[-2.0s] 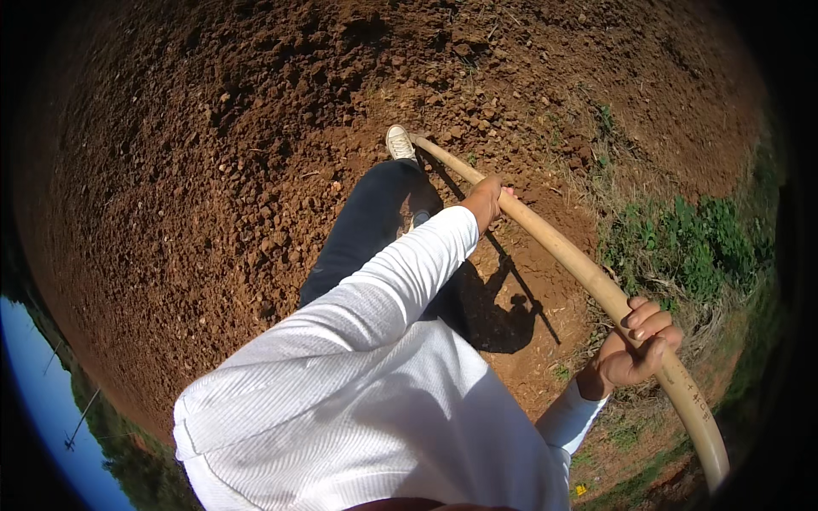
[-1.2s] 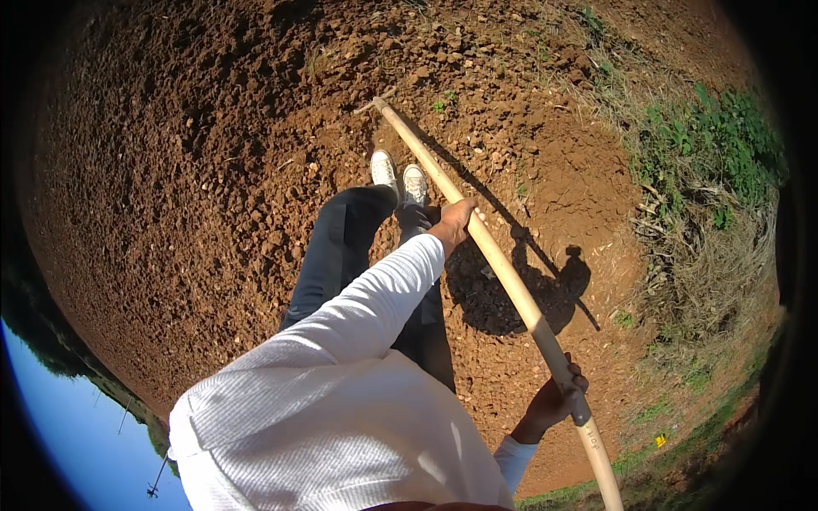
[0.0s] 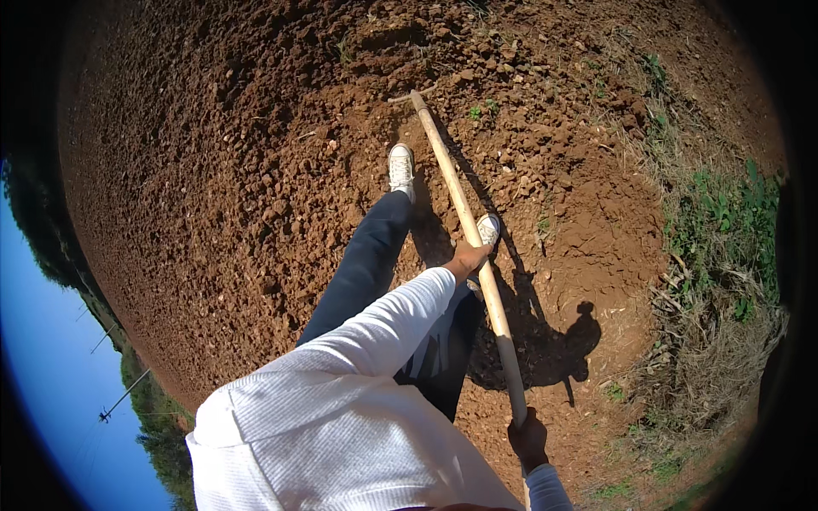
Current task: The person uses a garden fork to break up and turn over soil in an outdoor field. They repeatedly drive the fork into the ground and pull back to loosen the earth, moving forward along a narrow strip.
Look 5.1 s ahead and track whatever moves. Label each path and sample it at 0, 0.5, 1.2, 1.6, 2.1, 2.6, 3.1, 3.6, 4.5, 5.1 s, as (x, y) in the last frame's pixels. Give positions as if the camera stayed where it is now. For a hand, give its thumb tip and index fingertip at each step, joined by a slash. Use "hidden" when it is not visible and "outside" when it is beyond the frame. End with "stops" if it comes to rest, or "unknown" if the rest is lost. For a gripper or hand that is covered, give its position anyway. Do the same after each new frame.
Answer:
three-pronged garden fork with wooden handle: (470, 233) (463, 219) (459, 209) (447, 200) (412, 173) (442, 198) (428, 191) (383, 168) (365, 112) (368, 114)
left hand: (492, 248)/(479, 248) (457, 221)/(454, 233) (472, 198)/(468, 203) (461, 194)/(459, 201) (429, 169)/(426, 175) (462, 199)/(455, 206) (450, 198)/(444, 207) (390, 142)/(389, 148) (376, 109)/(383, 121) (379, 113)/(385, 123)
right hand: (513, 424)/(525, 411) (506, 410)/(515, 408) (511, 445)/(521, 446) (508, 443)/(517, 444) (475, 429)/(487, 430) (489, 457)/(501, 460) (483, 459)/(492, 461) (484, 417)/(509, 417) (395, 43)/(405, 40) (372, 36)/(382, 28)

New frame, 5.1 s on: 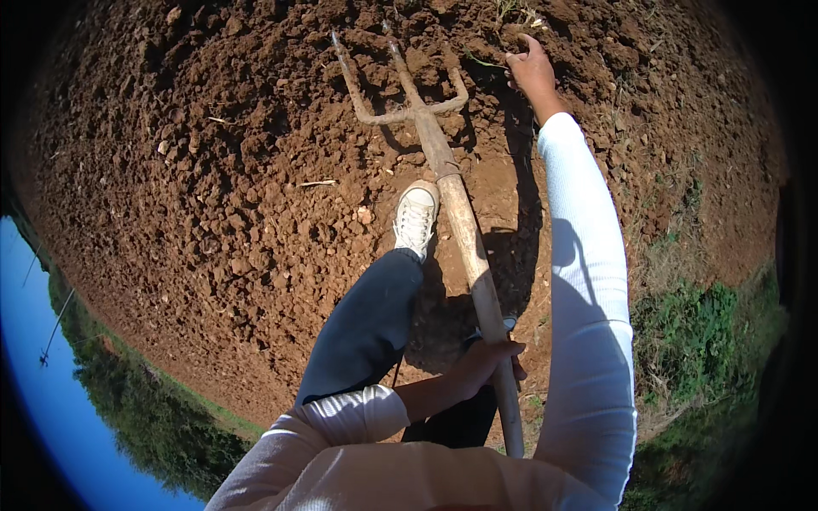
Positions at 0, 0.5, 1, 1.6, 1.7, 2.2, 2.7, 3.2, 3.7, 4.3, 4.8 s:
three-pronged garden fork with wooden handle: (481, 278) (476, 279) (472, 280) (480, 302) (483, 306) (486, 319) (487, 309) (471, 273) (468, 273) (462, 279) (460, 280)
green grassy weed: (509, 10) (548, 58) (565, 176) (680, 365) (673, 386) (621, 339) hidden hidden hidden hidden hidden
dry root stubble clump: (536, 23) (536, 23) (536, 23) (536, 23) (536, 23) (536, 23) (536, 23) (530, 33) (526, 43) (527, 106) (528, 74)
left hand: (520, 343)/(518, 357) (517, 345)/(516, 359) (508, 339)/(507, 354) (510, 333)/(509, 343) (511, 331)/(510, 343) (507, 315)/(501, 326) (509, 315)/(506, 323) (504, 340)/(504, 350) (505, 344)/(504, 353) (493, 336)/(493, 351) (494, 336)/(495, 348)
right hand: (503, 54)/(518, 42) (522, 79)/(516, 112) (532, 182)/(513, 207) (683, 340)/(644, 346) (679, 370)/(638, 376) (586, 330)/(567, 338) (646, 330)/(646, 329) (522, 40)/(523, 29) (525, 66)/(525, 53) (517, 125)/(526, 108) (515, 98)/(517, 80)

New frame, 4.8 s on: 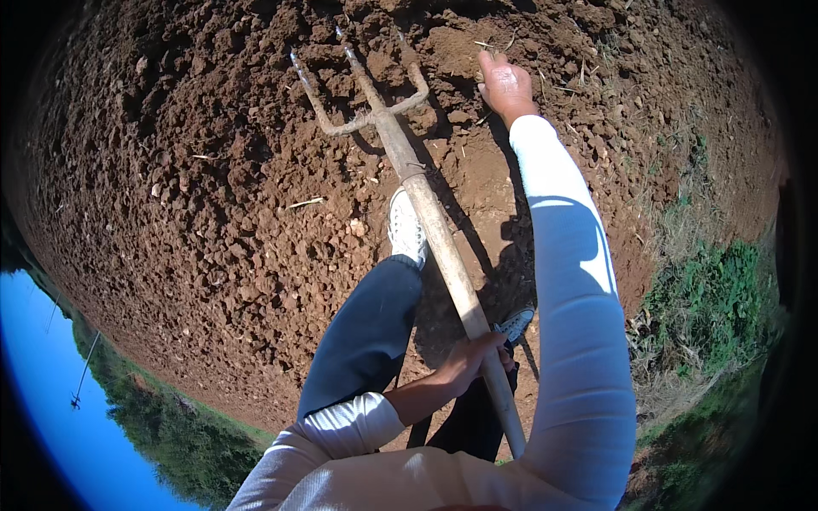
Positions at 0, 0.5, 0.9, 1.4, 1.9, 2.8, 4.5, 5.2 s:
three-pronged garden fork with wooden handle: (458, 281) (458, 282) (463, 278) (473, 296) (471, 298) (504, 287) (646, 463) outside
dry root stubble clump: (493, 54) (509, 81) (521, 144) (614, 228) (605, 204) (597, 194) stops
left hand: (500, 336)/(503, 348) (500, 333)/(505, 340) (505, 330)/(510, 337) (509, 321)/(509, 333) (503, 322)/(502, 332) (524, 282)/(521, 293) (649, 464)/(650, 459) (652, 415)/(651, 415)
right hand: (489, 82)/(487, 63) (508, 96)/(516, 82) (520, 161)/(535, 150) (605, 223)/(619, 231) (599, 204)/(609, 209) (548, 448)/(567, 422) unknown

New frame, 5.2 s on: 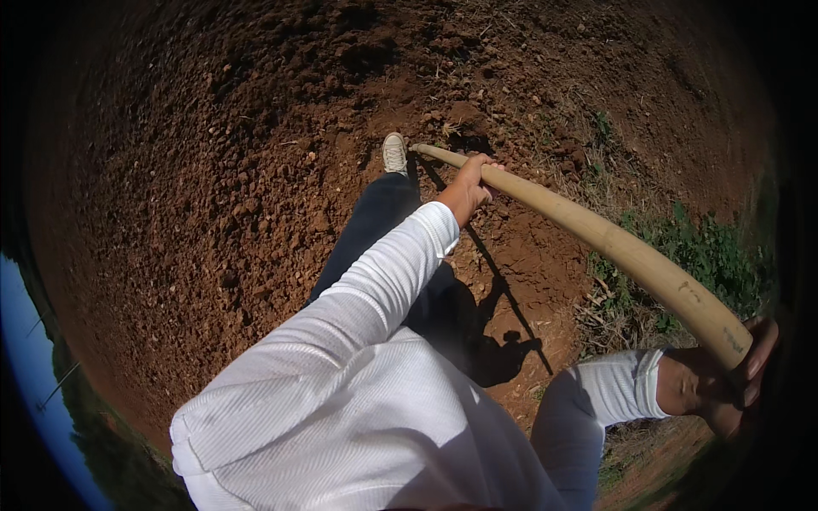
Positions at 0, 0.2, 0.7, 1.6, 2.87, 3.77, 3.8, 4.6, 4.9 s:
three-pronged garden fork with wooden handle: (501, 180) (494, 263) (514, 177) (475, 267) (432, 263) (430, 249) (428, 244) (428, 200) (425, 217)
left hand: (490, 158)/(494, 163) (486, 219)/(488, 226) (498, 164)/(503, 175) (474, 260)/(472, 262) (434, 272)/(427, 276) (442, 257)/(439, 260) (441, 259)/(439, 263) (430, 197)/(426, 198) (432, 230)/(426, 227)

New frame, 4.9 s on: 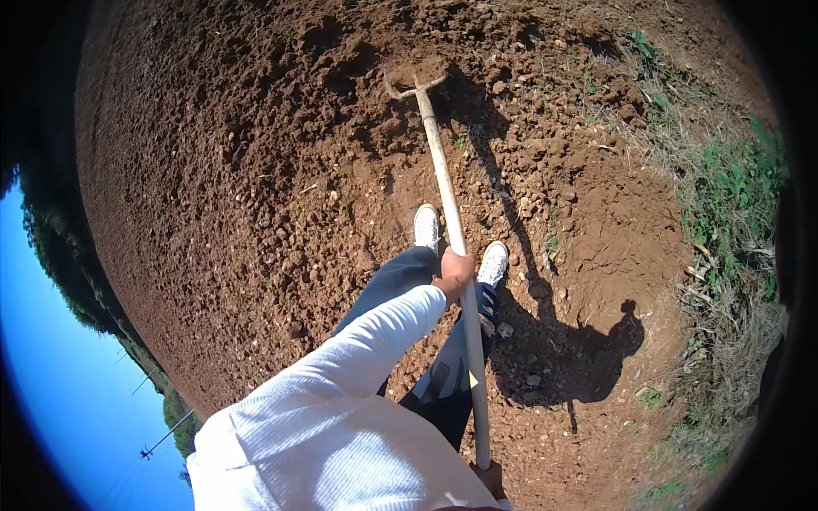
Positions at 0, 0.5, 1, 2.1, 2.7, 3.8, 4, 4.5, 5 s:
three-pronged garden fork with wooden handle: (455, 238) (463, 199) (453, 201) (384, 216) (412, 232) (331, 339) (286, 306) (248, 247) (387, 284)
left hand: (471, 250)/(463, 247) (475, 208)/(466, 206) (472, 221)/(463, 220) (408, 211)/(405, 218) (448, 264)/(438, 265) (369, 217)/(383, 216) (343, 199)/(355, 195) (338, 169)/(346, 170) (424, 217)/(432, 225)
right hand: (471, 463)/(477, 465) (464, 431)/(469, 433) (467, 447)/(472, 446) (508, 441)/(518, 434) (473, 413)/(491, 401) unknown

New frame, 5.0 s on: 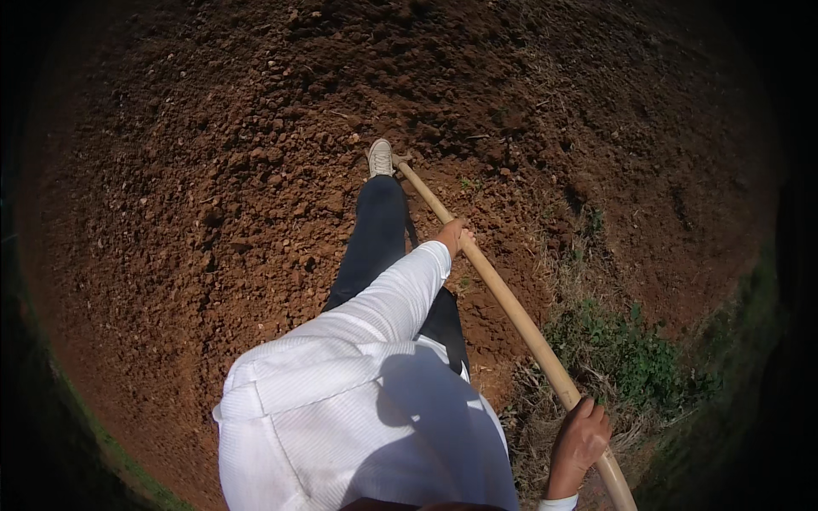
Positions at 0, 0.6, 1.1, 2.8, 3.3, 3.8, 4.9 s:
three-pronged garden fork with wooden handle: (469, 248) (455, 215) (436, 257) (473, 290) (508, 260) (480, 248) (476, 282)
left hand: (463, 219)/(462, 227) (453, 209)/(453, 214) (448, 257)/(439, 264) (482, 283)/(481, 290) (499, 243)/(498, 246) (474, 229)/(472, 233) (463, 266)/(460, 270)
right hand: (582, 407)/(592, 404) (556, 388)/(569, 373) (491, 414)/(499, 409) (565, 479)/(573, 481) unknown

